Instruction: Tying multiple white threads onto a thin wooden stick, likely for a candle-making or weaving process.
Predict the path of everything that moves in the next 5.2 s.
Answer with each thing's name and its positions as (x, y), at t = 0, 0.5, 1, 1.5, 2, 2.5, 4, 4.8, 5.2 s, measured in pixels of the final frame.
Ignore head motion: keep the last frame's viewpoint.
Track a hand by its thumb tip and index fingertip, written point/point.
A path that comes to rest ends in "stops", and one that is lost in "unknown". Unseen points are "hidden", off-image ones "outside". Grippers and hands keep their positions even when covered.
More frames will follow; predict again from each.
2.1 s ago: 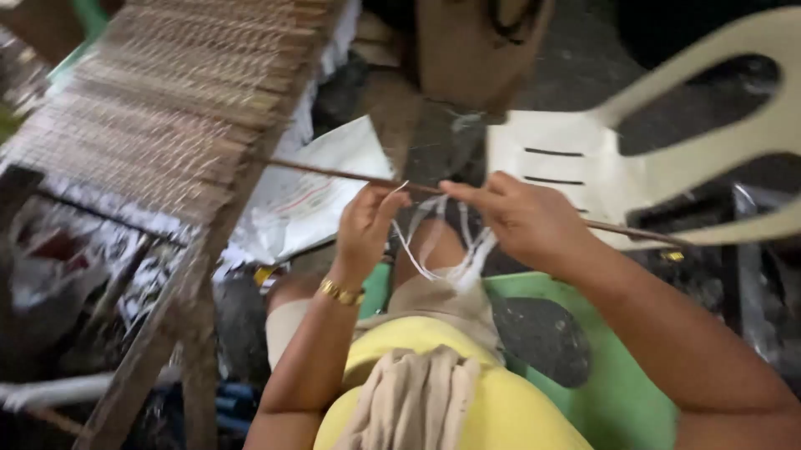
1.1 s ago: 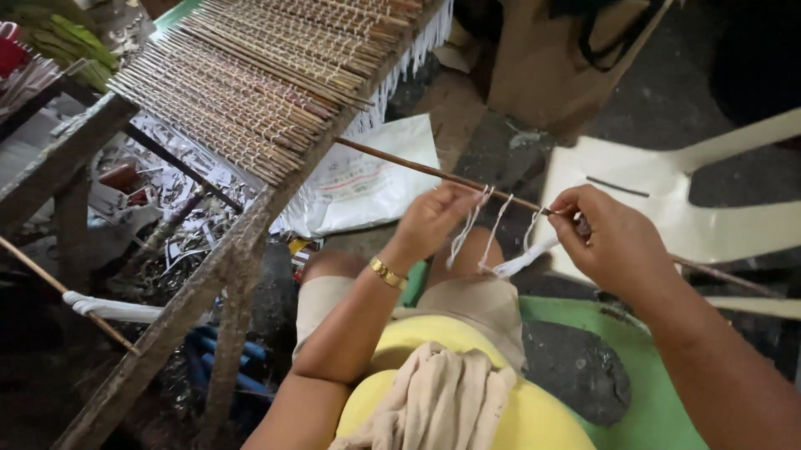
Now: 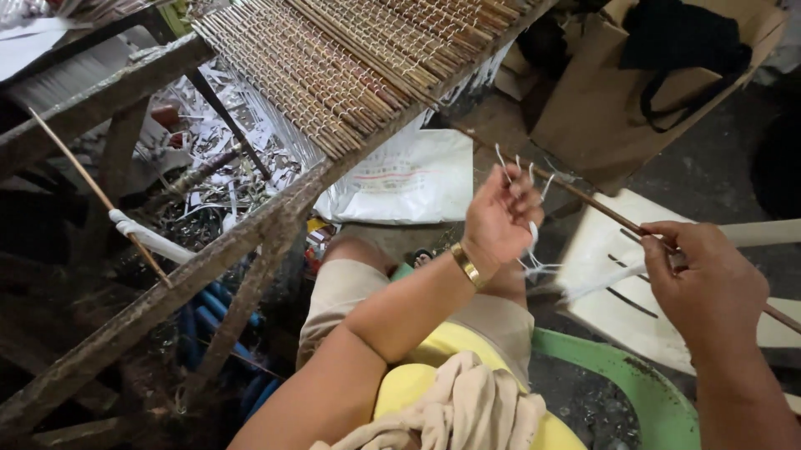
dark brown wooden stick: (613, 216) (618, 203) (661, 205) (621, 225) (619, 222) (600, 203) (610, 212) (595, 206) (588, 194)
small bunch of white threads: (607, 280) (609, 286) (652, 297) (595, 273) (597, 267) (611, 256) (593, 270) (579, 267) (611, 267)
left hand: (499, 166)/(511, 177) (485, 169)/(492, 197) (557, 250)/(548, 271) (608, 216)/(614, 207) (616, 239)/(605, 225) (607, 226)/(609, 222) (587, 231)/(579, 208) (583, 212)/(584, 222) (578, 201)/(569, 220)
right hand: (651, 243)/(649, 232) (683, 233)/(670, 225) (713, 236)/(710, 224) (672, 245)/(660, 239) (658, 245)/(656, 246) (656, 257)/(650, 242) (656, 249)/(641, 224) (653, 253)/(636, 225) (644, 249)/(629, 218)

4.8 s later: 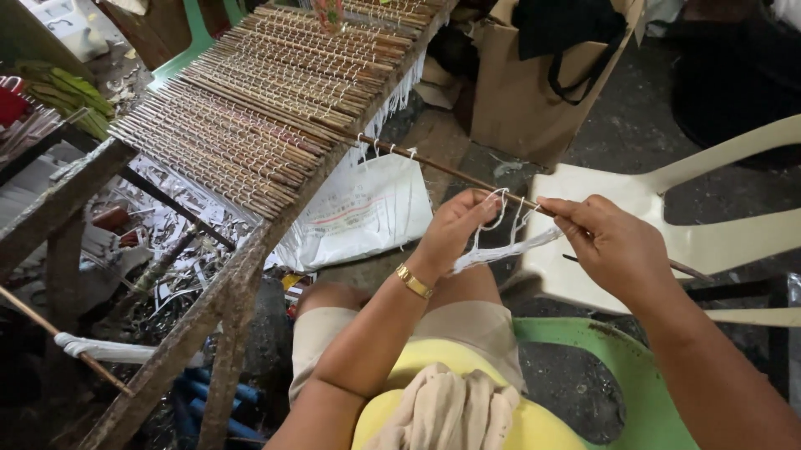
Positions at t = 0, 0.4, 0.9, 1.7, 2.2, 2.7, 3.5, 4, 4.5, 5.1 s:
dark brown wooden stick: (503, 193) (492, 184) (510, 187) (543, 181) (535, 184) (482, 182) (418, 176) (416, 176) (423, 179) (410, 164)
small bunch of white threads: (507, 251) (531, 244) (532, 233) (560, 248) (537, 251) (530, 240) (513, 251) (516, 251) (521, 246) (535, 225)
left hand: (493, 201)/(499, 210) (483, 194)/(482, 212) (428, 173)/(437, 169) (399, 225)/(403, 226) (410, 167)/(414, 139) (533, 217)/(526, 224) (512, 220)/(518, 222) (506, 204)/(521, 224) (526, 222)/(524, 230) (546, 238)/(539, 226)
right hand: (562, 220)/(543, 199) (553, 219)/(534, 195) (562, 212)/(560, 203) (591, 196)/(595, 191) (582, 197)/(586, 190) (561, 222)/(546, 200) (553, 227)/(558, 215) (551, 225)/(553, 216) (554, 229)/(553, 218) (563, 215)/(551, 212)

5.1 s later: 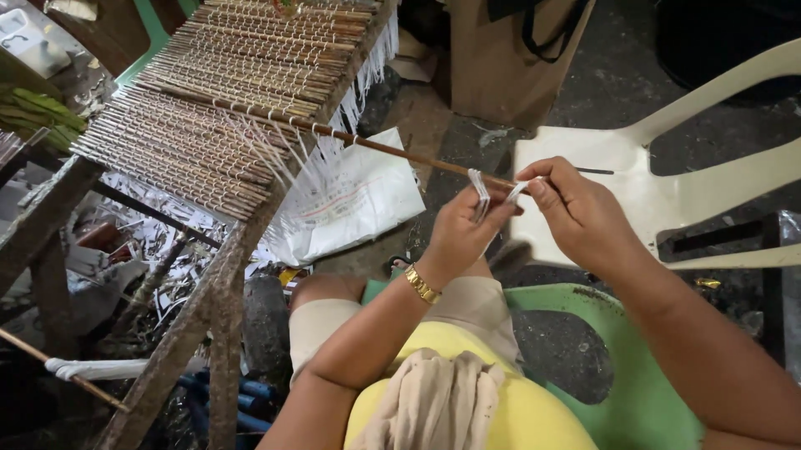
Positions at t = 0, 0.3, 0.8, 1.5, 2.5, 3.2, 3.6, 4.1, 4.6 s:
dark brown wooden stick: (376, 146) (367, 148) (362, 129) (377, 132) (428, 117) (404, 115) (374, 130) (349, 139) (346, 139)
small bunch of white threads: (511, 195) (488, 224) (511, 190) (487, 216) (502, 205) (528, 234) (523, 217) (517, 201) (501, 193)
left hand: (524, 207)/(516, 195) (498, 198)/(497, 193) (517, 199)/(512, 191) (451, 167)/(459, 166) (396, 178)/(413, 207) (439, 288)/(438, 285) (529, 207)/(531, 198) (517, 205)/(515, 193) (490, 191)/(503, 193)
right hand: (537, 181)/(526, 179) (521, 189)/(526, 178) (536, 178)/(527, 178) (536, 176)/(534, 172) (566, 164)/(564, 156) (563, 168)/(560, 160) (554, 175)/(530, 174) (534, 189)/(526, 177) (541, 190)/(526, 175)

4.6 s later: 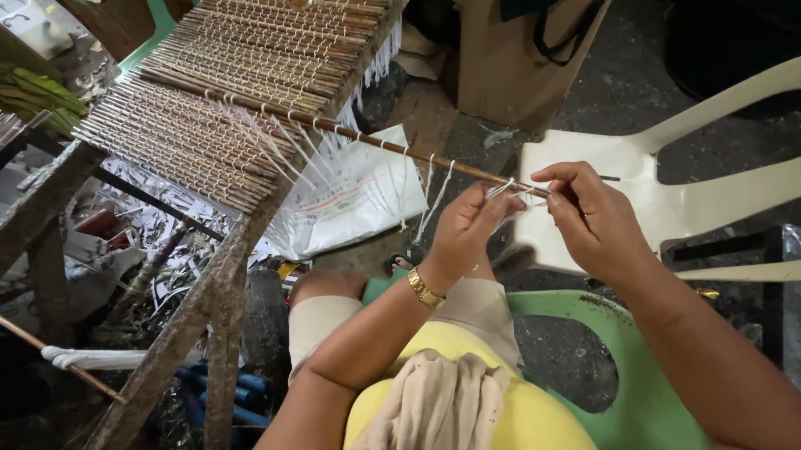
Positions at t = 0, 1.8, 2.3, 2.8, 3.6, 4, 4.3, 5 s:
dark brown wooden stick: (360, 136) hidden (207, 253) (268, 214) (323, 146) (347, 139) (362, 118) (430, 132)
small bunch of white threads: (516, 198) hidden (319, 268) (475, 231) (498, 240) (499, 215) (495, 227) hidden
right hand: (556, 196)/(541, 181) (583, 196)/(584, 202) (453, 269)/(455, 247) (525, 232)/(507, 222) (548, 202)/(555, 194) (554, 197)/(528, 182) (585, 183)/(560, 166) (622, 169)/(607, 157)

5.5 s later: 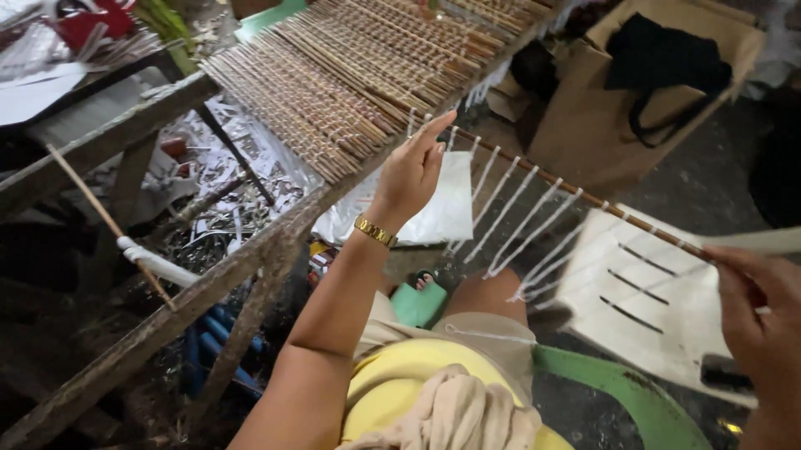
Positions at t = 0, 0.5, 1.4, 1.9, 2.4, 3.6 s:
dark brown wooden stick: (538, 171) (531, 164) (486, 154) (485, 157) (528, 169) (532, 165)
left hand: (438, 147)/(450, 114) (399, 123)/(410, 103) (400, 131)/(411, 108) (369, 125)/(366, 143) (431, 126)/(426, 94) (397, 120)/(424, 105)
right hand: (726, 261)/(706, 246) (723, 257)/(711, 241) (718, 261)/(697, 246) (708, 256)/(687, 241) (751, 280)/(731, 259) (737, 260)/(718, 248)

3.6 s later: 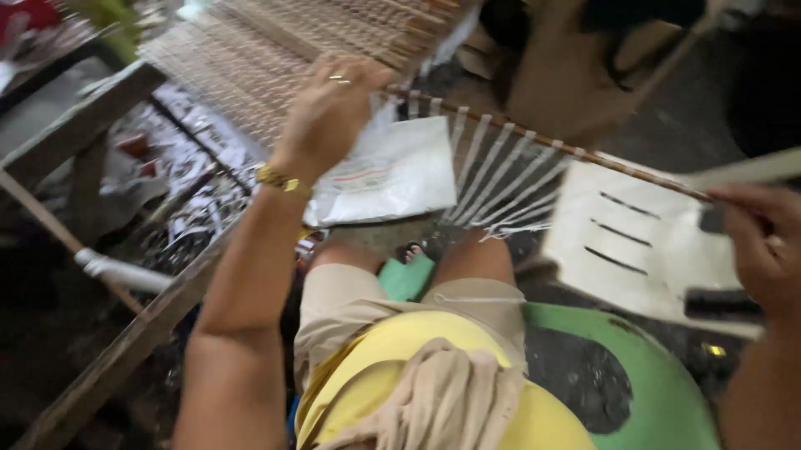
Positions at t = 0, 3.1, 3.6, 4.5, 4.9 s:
dark brown wooden stick: (513, 127) (312, 63) (312, 63) hidden hidden
light brown wooden stick: (69, 243) (69, 243) (69, 243) (45, 192) hidden
thick bundle of white threads: (123, 271) (123, 271) (123, 271) (64, 194) (579, 208)
left hand: (363, 96)/(390, 75) (219, 200)/(232, 188) (267, 158)/(266, 173) (85, 207)/(81, 200) (542, 254)/(548, 226)

